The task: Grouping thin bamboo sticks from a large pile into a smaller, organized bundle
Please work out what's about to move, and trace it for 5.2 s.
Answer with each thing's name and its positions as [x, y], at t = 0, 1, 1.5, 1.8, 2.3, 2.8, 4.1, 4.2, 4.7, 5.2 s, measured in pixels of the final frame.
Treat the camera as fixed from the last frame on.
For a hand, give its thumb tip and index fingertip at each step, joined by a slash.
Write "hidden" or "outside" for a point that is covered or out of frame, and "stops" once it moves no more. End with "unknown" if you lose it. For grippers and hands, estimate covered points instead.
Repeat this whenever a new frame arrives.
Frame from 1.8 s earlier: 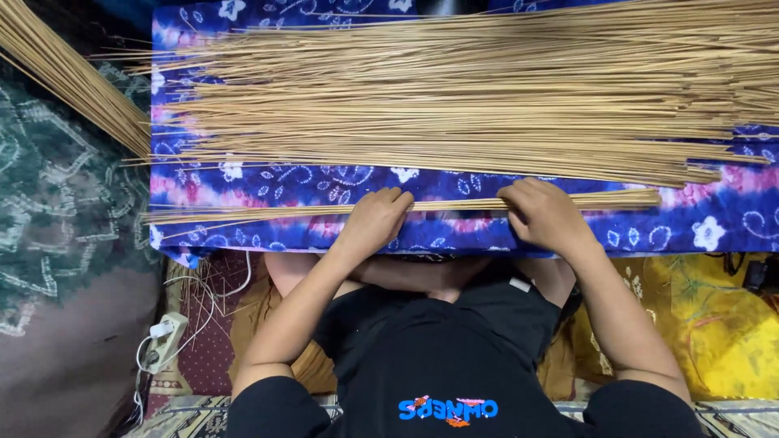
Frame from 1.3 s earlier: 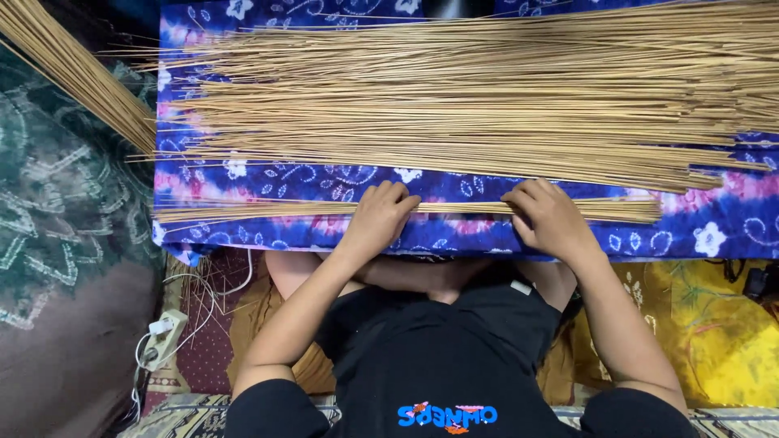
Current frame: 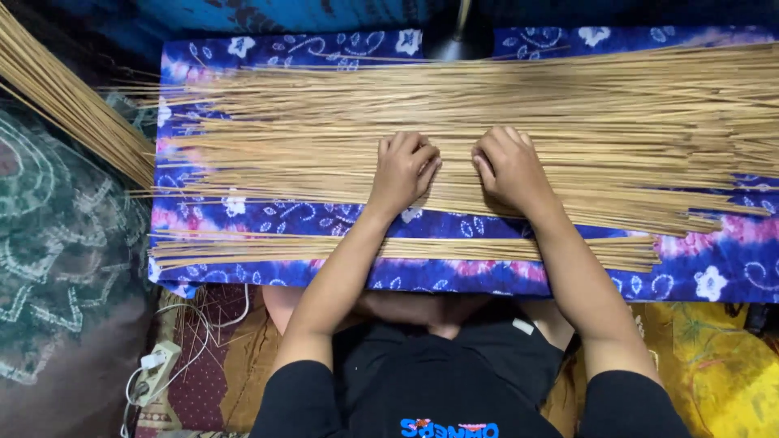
single thin bamboo stick: hidden [428, 145] [413, 140] [403, 149] [412, 146] [412, 143] [433, 153] [432, 153] [427, 153] [417, 139]
left hand: [440, 160]/[436, 157] [415, 152]/[437, 145] [409, 139]/[415, 128] [425, 148]/[435, 148] [417, 141]/[426, 140] [413, 138]/[423, 138] [423, 147]/[437, 151] [425, 149]/[438, 153] [422, 147]/[433, 149] [406, 136]/[418, 137]
right hand: [476, 160]/[479, 154] [504, 134]/[486, 124] [517, 132]/[497, 134] [505, 138]/[487, 142] [500, 142]/[485, 136] [506, 134]/[490, 131] [499, 143]/[482, 149] [501, 141]/[484, 147] [500, 146]/[483, 145] [520, 130]/[501, 130]

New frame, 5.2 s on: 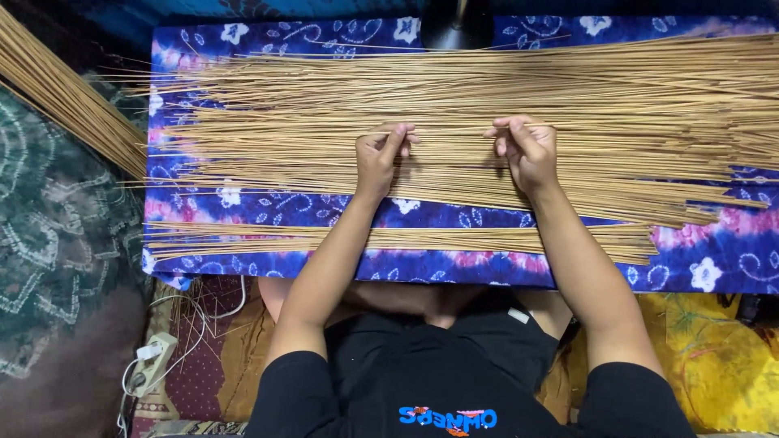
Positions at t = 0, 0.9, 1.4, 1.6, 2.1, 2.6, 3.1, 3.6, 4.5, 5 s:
single thin bamboo stick: [414, 129] [411, 132] [406, 138] [399, 131] [374, 141] [368, 144] [364, 139] [337, 145] [295, 149] [280, 144]
left hand: [402, 126]/[414, 128] [395, 128]/[411, 130] [405, 132]/[419, 137] [384, 125]/[401, 128] [407, 134]/[420, 133] [410, 134]/[421, 137] [393, 127]/[409, 129] [412, 137]/[423, 140] [409, 133]/[419, 137] [416, 136]/[423, 142]
right hand: [516, 121]/[498, 121] [532, 115]/[505, 119] [518, 123]/[499, 127] [540, 115]/[527, 123] [534, 117]/[516, 125] [532, 117]/[510, 124] [544, 114]/[517, 114] [518, 128]/[499, 131] [520, 125]/[501, 120] [514, 129]/[495, 130]

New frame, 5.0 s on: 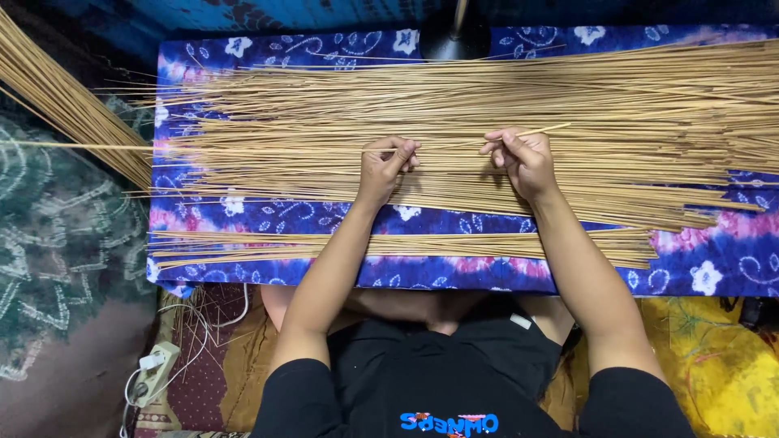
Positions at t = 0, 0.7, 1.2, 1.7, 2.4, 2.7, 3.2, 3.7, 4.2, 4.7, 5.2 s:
single thin bamboo stick: [278, 150] [314, 148] [384, 146] [396, 142] [380, 145] [395, 142] [400, 144] [404, 143] [402, 146] [406, 152] [408, 150]
right hand: [509, 133]/[491, 134] [505, 133]/[486, 135] [507, 133]/[488, 131] [521, 123]/[501, 121] [510, 128]/[490, 131] [524, 122]/[505, 125] [506, 132]/[490, 129] [510, 131]/[495, 127] [509, 133]/[493, 131] [513, 138]/[495, 137] [506, 137]/[489, 135]

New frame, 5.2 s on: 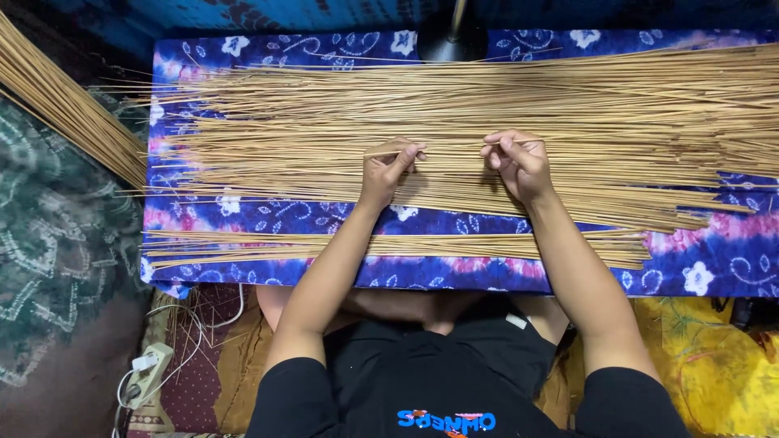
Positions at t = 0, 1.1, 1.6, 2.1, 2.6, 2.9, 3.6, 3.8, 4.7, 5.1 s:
single thin bamboo stick: [408, 150] [408, 145] [409, 147] [409, 148] [411, 148] [409, 141] [404, 139] [405, 143] [403, 147] [393, 146]
left hand: [416, 146]/[426, 147] [410, 142]/[420, 142] [408, 141]/[420, 143] [408, 143]/[421, 144] [410, 144]/[422, 144] [396, 138]/[412, 137] [391, 135]/[400, 140] [394, 139]/[408, 139] [405, 140]/[416, 140] [398, 139]/[412, 140]
right hand: [505, 138]/[489, 136] [508, 135]/[491, 135] [510, 133]/[493, 135] [511, 131]/[491, 137] [505, 136]/[488, 139] [523, 127]/[502, 130] [530, 123]/[509, 125] [524, 127]/[500, 128] [519, 127]/[498, 132] [531, 122]/[509, 125]

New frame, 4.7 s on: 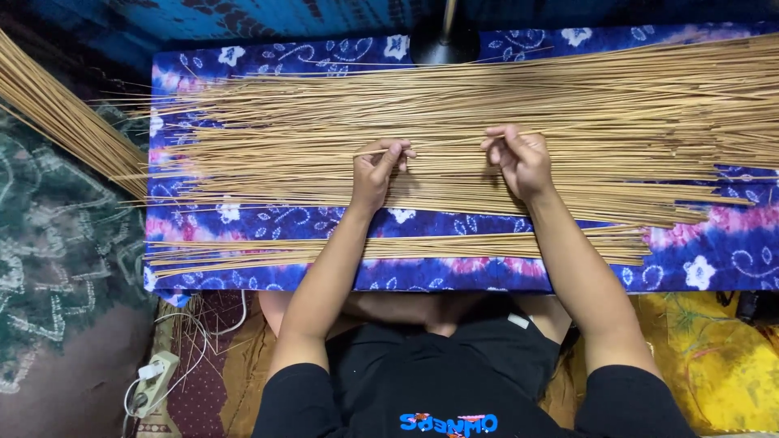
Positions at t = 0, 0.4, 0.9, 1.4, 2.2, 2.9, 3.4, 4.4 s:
left hand: [398, 142]/[410, 142] [392, 141]/[406, 142] [379, 137]/[394, 138] [386, 138]/[401, 140] [373, 136]/[392, 136] [382, 139]/[395, 140] [380, 136]/[395, 141] [386, 145]/[396, 144]
right hand: [512, 126]/[491, 131] [523, 121]/[502, 124] [537, 116]/[528, 126] [516, 126]/[493, 127] [541, 115]/[524, 119] [524, 126]/[505, 130] [530, 124]/[506, 127] [514, 127]/[491, 128]

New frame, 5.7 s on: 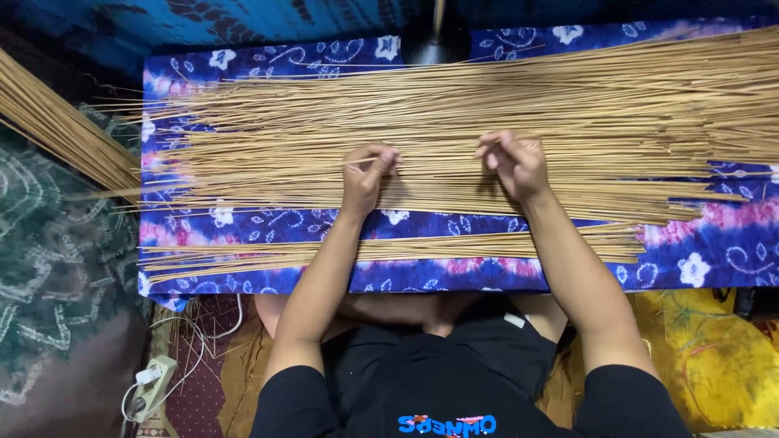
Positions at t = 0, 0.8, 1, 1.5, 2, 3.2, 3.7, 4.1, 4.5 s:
single thin bamboo stick: [341, 163] [310, 166] [310, 168] [325, 165] [354, 153] [389, 151] [385, 151] [395, 156] [393, 142]
left hand: [391, 150]/[399, 153] [395, 147]/[407, 149] [386, 146]/[398, 148] [390, 147]/[404, 150] [380, 144]/[393, 144] [391, 148]/[405, 146] [382, 148]/[402, 143] [389, 152]/[408, 151] [354, 139]/[377, 139]
right hand: [507, 134]/[485, 137] [508, 133]/[487, 137] [524, 120]/[493, 129] [509, 131]/[492, 131] [525, 122]/[508, 126] [517, 126]/[496, 132] [524, 125]/[501, 127] [506, 132]/[487, 138] [536, 118]/[514, 120]

